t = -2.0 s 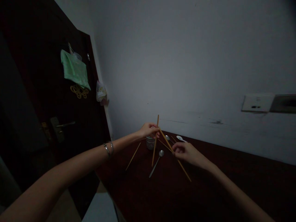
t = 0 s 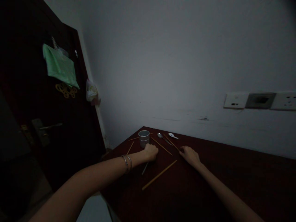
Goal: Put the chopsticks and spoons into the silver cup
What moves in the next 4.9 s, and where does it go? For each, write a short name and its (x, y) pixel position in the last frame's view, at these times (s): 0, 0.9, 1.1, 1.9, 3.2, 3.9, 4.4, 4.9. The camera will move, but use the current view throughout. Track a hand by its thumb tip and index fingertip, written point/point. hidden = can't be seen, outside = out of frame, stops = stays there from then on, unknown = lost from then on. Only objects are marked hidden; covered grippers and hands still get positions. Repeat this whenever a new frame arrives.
left hand: (155, 155)/(154, 154) (163, 154)/(163, 153) (164, 153)/(164, 152) (193, 162)/(192, 156) (191, 159)/(191, 156) (191, 160)/(191, 156) (191, 161)/(190, 156) (192, 162)/(190, 157)
right hand: (181, 152)/(181, 151) (175, 146)/(173, 145) (179, 147)/(176, 146) (234, 174)/(227, 165) (243, 180)/(247, 176) (244, 181)/(245, 176) (244, 183)/(245, 177) (245, 186)/(246, 178)

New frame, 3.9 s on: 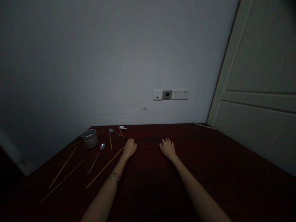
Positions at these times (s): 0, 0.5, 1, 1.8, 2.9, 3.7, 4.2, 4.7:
left hand: (135, 143)/(135, 141) (135, 144)/(135, 141) (135, 145)/(134, 142) (135, 145)/(135, 142) (113, 130)/(119, 128) (70, 135)/(70, 141) (50, 127)/(55, 130) (57, 142)/(58, 146)
right hand: (161, 143)/(162, 140) (161, 145)/(162, 141) (161, 146)/(163, 141) (162, 146)/(163, 142) (134, 151)/(128, 149) (103, 171)/(99, 171) (101, 173)/(101, 175) (102, 171)/(101, 176)

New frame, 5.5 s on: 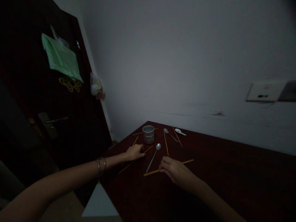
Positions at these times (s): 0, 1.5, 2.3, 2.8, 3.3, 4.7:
light wooden chopstick: (169, 168) (185, 149) (238, 174) (253, 201) (250, 206) (239, 204)
reddish-brown wooden chopstick: (136, 160) (162, 146) (237, 174) (250, 200) (248, 204) (236, 203)
left hand: (145, 155)/(143, 152) (165, 135)/(163, 135) (233, 152)/(229, 152) (243, 172)/(240, 171) (239, 171)/(234, 173) (229, 166)/(226, 173)
right hand: (162, 169)/(160, 172) (181, 137)/(179, 137) (235, 153)/(230, 151) (242, 171)/(241, 169) (238, 176)/(237, 174) (229, 176)/(231, 176)

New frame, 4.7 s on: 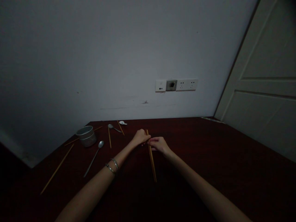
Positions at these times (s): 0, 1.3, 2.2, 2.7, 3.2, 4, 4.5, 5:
light wooden chopstick: (152, 157) (150, 163) stops
reddish-brown wooden chopstick: (151, 157) (148, 163) stops
light wooden chopstick: (110, 137) (110, 137) (110, 137) (110, 137) (109, 138) (107, 140) (106, 136) (118, 126)
light wooden chopstick: (121, 128) (121, 128) (121, 128) (119, 128) (120, 129) (121, 129) (119, 125) (127, 127)
left hand: (149, 137)/(147, 142) (150, 141)/(146, 143) (110, 134)/(110, 134) (111, 134)/(109, 134) unknown
right hand: (147, 143)/(148, 142) (159, 141)/(157, 140) (127, 130)/(127, 131) (120, 128)/(120, 127) (120, 128)/(119, 128) (120, 129)/(120, 129) (120, 127)/(121, 127) (127, 127)/(126, 127)

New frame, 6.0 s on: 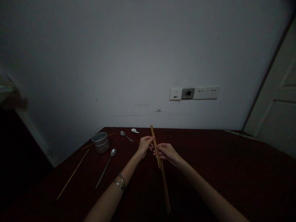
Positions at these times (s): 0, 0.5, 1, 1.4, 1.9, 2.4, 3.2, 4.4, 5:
light wooden chopstick: (155, 147) (155, 149) (162, 154) (167, 159) (169, 172) (169, 175) (169, 176) (169, 171) (169, 171)
light wooden chopstick: (156, 147) (157, 149) (164, 154) (169, 159) (171, 173) (171, 176) (172, 178) (171, 170) (171, 170)
left hand: (155, 137)/(154, 140) (156, 139)/(155, 141) (164, 143)/(163, 145) (169, 148)/(168, 150) (152, 142)/(154, 144) (153, 145)/(155, 147) (154, 148)/(155, 149) (134, 121)/(137, 123) (83, 147)/(81, 149)
right hand: (156, 147)/(155, 148) (157, 148)/(156, 149) (164, 138)/(164, 141) (164, 141)/(166, 145) (163, 153)/(167, 156) (164, 158)/(166, 157) (163, 159)/(168, 158) (156, 150)/(158, 152) (136, 158)/(137, 160)

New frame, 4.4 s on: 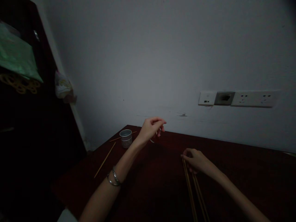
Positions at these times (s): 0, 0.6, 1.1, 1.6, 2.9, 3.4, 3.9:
light wooden chopstick: (105, 160) (105, 160) hidden hidden (143, 134) (153, 136) (160, 137)
brown wooden chopstick: (123, 136) (123, 136) (123, 136) (123, 136) (122, 137) (120, 127) (118, 116)
left hand: (163, 122)/(166, 125) (113, 138)/(111, 140) unknown
right hand: (181, 156)/(184, 158) (160, 159)/(161, 161) (158, 162)/(159, 165) (144, 156)/(144, 157) (145, 129)/(145, 131) (154, 132)/(154, 133) (160, 132)/(160, 133)

